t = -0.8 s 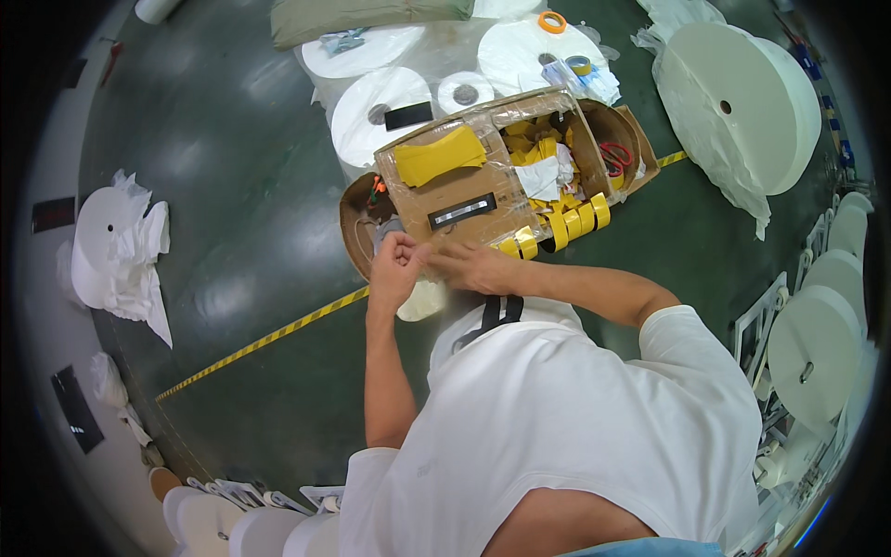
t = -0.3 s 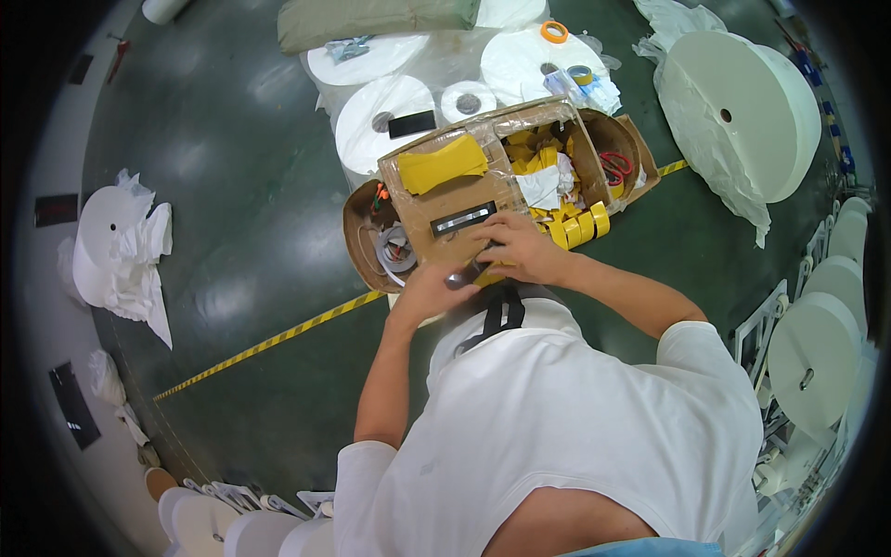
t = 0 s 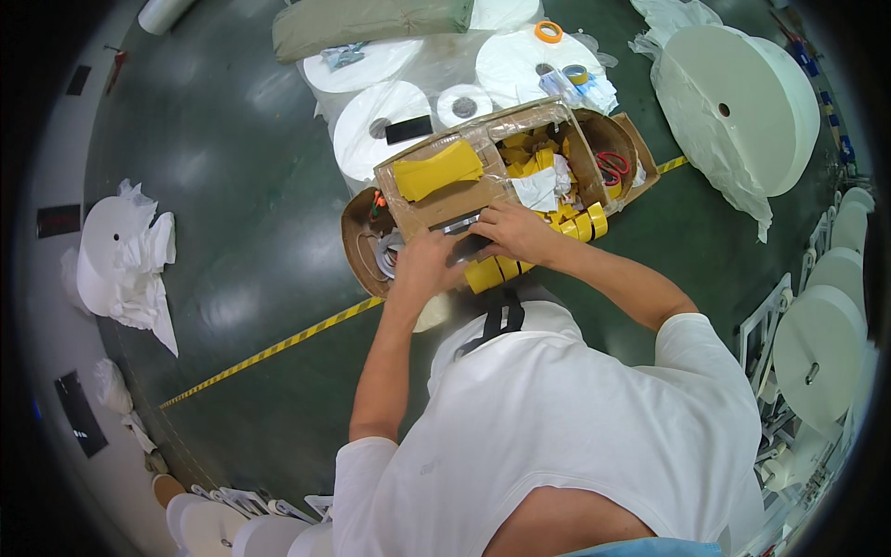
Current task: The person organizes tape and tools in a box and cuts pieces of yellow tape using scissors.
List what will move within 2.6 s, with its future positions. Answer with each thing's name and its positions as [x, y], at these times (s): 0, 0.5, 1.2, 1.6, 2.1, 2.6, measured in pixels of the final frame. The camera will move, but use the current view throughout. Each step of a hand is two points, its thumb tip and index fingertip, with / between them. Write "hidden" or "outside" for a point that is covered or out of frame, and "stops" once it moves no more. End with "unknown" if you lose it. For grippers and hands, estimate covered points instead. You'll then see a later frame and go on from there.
clear tape strip: [469, 245] [453, 228] [462, 238] [468, 237] [470, 222] [463, 223]
left hand: [465, 267]/[454, 241] [473, 276]/[433, 206] [420, 245]/[428, 255] [447, 239]/[450, 247] [458, 223]/[444, 232] [426, 238]/[411, 248]
right hand: [488, 255]/[475, 230] [478, 240]/[475, 212] [497, 234]/[502, 238] [491, 230]/[495, 234] [483, 217]/[492, 215] [497, 243]/[496, 233]

